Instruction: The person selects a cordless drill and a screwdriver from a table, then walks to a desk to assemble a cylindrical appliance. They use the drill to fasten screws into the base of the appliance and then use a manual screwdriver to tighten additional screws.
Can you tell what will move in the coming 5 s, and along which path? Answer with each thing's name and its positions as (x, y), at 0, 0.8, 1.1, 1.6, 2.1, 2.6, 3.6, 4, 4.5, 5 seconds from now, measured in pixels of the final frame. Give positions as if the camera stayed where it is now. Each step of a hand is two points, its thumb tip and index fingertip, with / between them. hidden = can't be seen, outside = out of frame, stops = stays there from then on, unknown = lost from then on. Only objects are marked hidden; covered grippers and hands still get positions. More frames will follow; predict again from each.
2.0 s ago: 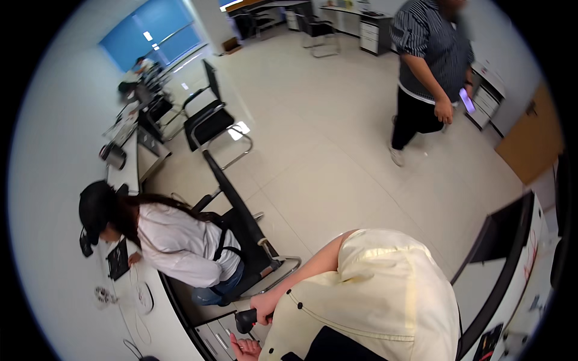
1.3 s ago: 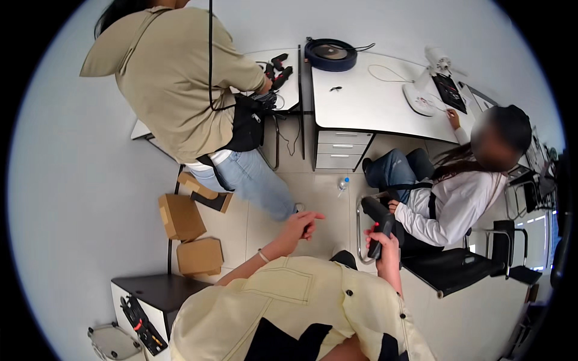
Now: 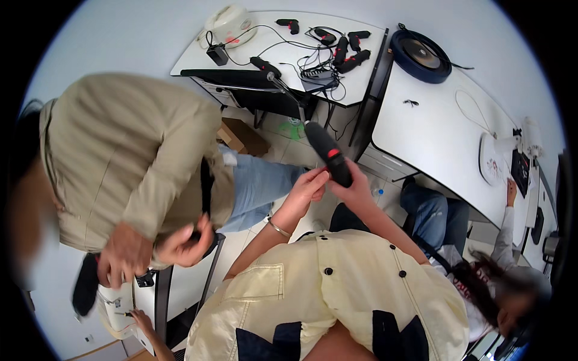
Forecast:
black and red cordless drill: (330, 156) (263, 148) (250, 149) (240, 149) (241, 82) (271, 41) stops
black charging cable: hidden hidden hidden hidden hidden (322, 34) (301, 37) (300, 37) (300, 39) (300, 42)
left hand: (325, 172)/(332, 177) (280, 145)/(279, 148) (272, 142)/(270, 145) (255, 137)/(254, 141) (240, 76)/(246, 82) (253, 36)/(265, 34) (257, 35)/(269, 33) (258, 36)/(270, 34) (259, 39)/(270, 38) (263, 37)/(275, 39)
right hand: (331, 183)/(337, 161) (324, 75)/(321, 70) (331, 69)/(330, 69) (329, 74)/(326, 74) (316, 40)/(310, 39) (322, 29)/(315, 28) (304, 38)/(301, 44) (303, 37)/(302, 45) (302, 39)/(302, 47) (301, 41)/(304, 49)

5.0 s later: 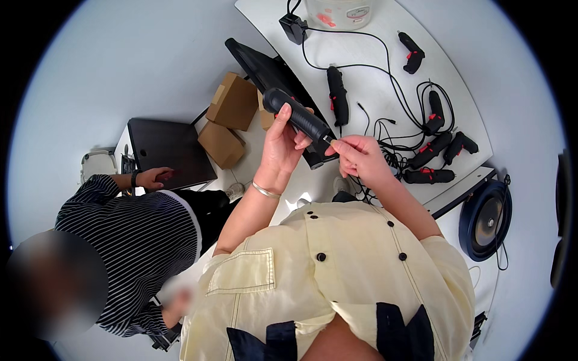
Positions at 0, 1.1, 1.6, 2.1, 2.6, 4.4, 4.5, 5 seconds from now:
black and red cordless drill: (298, 114) (338, 106) (380, 97) (383, 90) hidden hidden hidden hidden
black charging cable: (333, 143) (357, 174) (387, 146) hidden hidden hidden hidden hidden
left hand: (284, 104)/(304, 109) (356, 118)/(345, 119) (357, 158)/(356, 157) (329, 199)/(331, 197) (312, 223)/(320, 226) (176, 275)/(177, 272) (167, 271)/(168, 268) (162, 266)/(163, 263)
right hand: (335, 143)/(331, 155) (337, 155)/(353, 120) (383, 112)/(379, 113) (383, 109)/(385, 104) (388, 117)/(395, 112) (145, 201)/(144, 197) (139, 194)/(138, 189) (141, 189)/(140, 183)

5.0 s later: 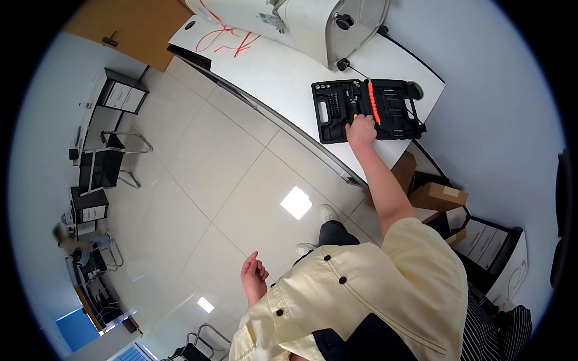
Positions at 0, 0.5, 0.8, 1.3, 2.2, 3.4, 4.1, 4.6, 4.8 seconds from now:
black and yellow screwdriver: (355, 112) (343, 136) (322, 176) (312, 203) (300, 202) (210, 245) (159, 290) (130, 289) (128, 293)
left hand: (254, 260)/(256, 253) (251, 247)/(255, 242) (244, 219)/(249, 211) (254, 188)/(263, 181) (244, 190)/(255, 181) (190, 237)/(196, 227) (156, 287)/(157, 281) (136, 299)/(137, 295) (138, 312)/(136, 303)
right hand: (349, 126)/(360, 121) (354, 141)/(343, 140) (343, 177)/(325, 179) (336, 198)/(318, 201) (321, 210)/(316, 193) (254, 225)/(239, 218) (186, 273)/(178, 268) (134, 276)/(142, 280) (131, 281)/(139, 285)

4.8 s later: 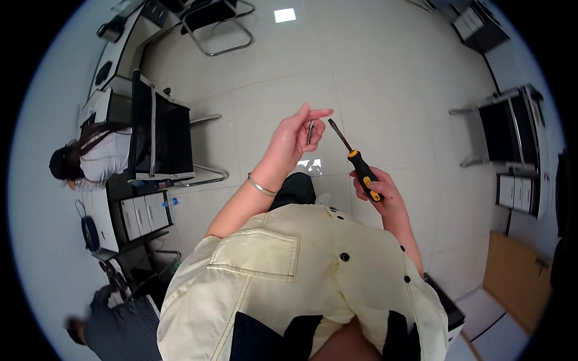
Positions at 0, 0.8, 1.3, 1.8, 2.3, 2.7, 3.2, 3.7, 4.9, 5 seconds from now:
black and yellow screwdriver: (361, 169) (367, 13) outside outside outside outside outside hidden hidden hidden
left hand: (305, 104)/(329, 114) (323, 1)/(328, 1) outside outside outside outside outside outside stops
right hand: (373, 185)/(353, 174) (373, 16)/(365, 17) outside outside outside outside outside unknown

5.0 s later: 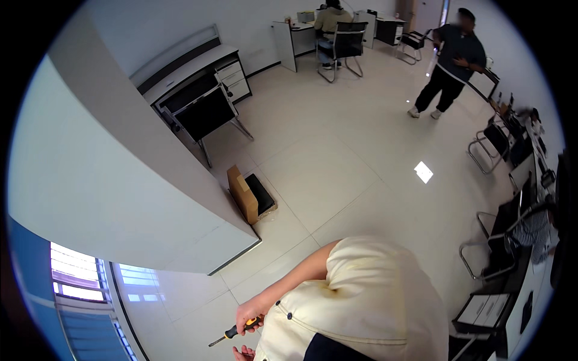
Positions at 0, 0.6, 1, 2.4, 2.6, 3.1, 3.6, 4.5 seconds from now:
black and yellow screwdriver: (238, 329) (153, 333) (116, 331) (69, 246) (69, 234) (74, 207) (86, 180) (110, 147)
left hand: (230, 348)/(229, 344) (156, 355)/(156, 350) outside (68, 257)/(68, 255) (69, 243)/(70, 242) (72, 218)/(74, 218) (75, 194)/(77, 194) (86, 171)/(88, 172)
right hand: (240, 332)/(246, 335) (160, 335)/(165, 337) (123, 331)/(126, 334) (73, 245)/(75, 248) (73, 235)/(75, 237) (77, 209)/(79, 210) (90, 183)/(91, 183) (114, 150)/(115, 147)

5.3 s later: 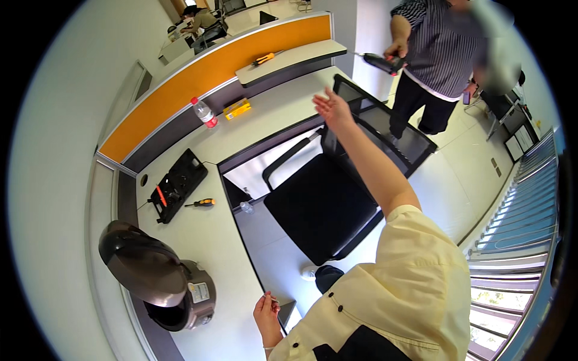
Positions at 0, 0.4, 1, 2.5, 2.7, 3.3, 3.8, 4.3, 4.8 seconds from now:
black cordless drill with bit: (383, 62) (365, 82) (361, 166) (322, 295) (310, 284) (273, 295) (265, 275) (251, 228) (227, 186)
left hand: (268, 296)/(270, 293) (301, 300)/(303, 296) (307, 278)/(309, 271) (289, 301)/(304, 318) (292, 307)/(314, 300) (274, 349)/(284, 342) (267, 350)/(274, 344) (251, 331)/(255, 327) (234, 280)/(242, 281)
right hand: (326, 87)/(323, 91) (378, 75)/(370, 78) (359, 160)/(351, 161) (337, 297)/(327, 289) (329, 291)/(324, 283) (298, 289)/(295, 285) (289, 271)/(288, 269) (269, 230)/(265, 234) (239, 202)/(238, 206)

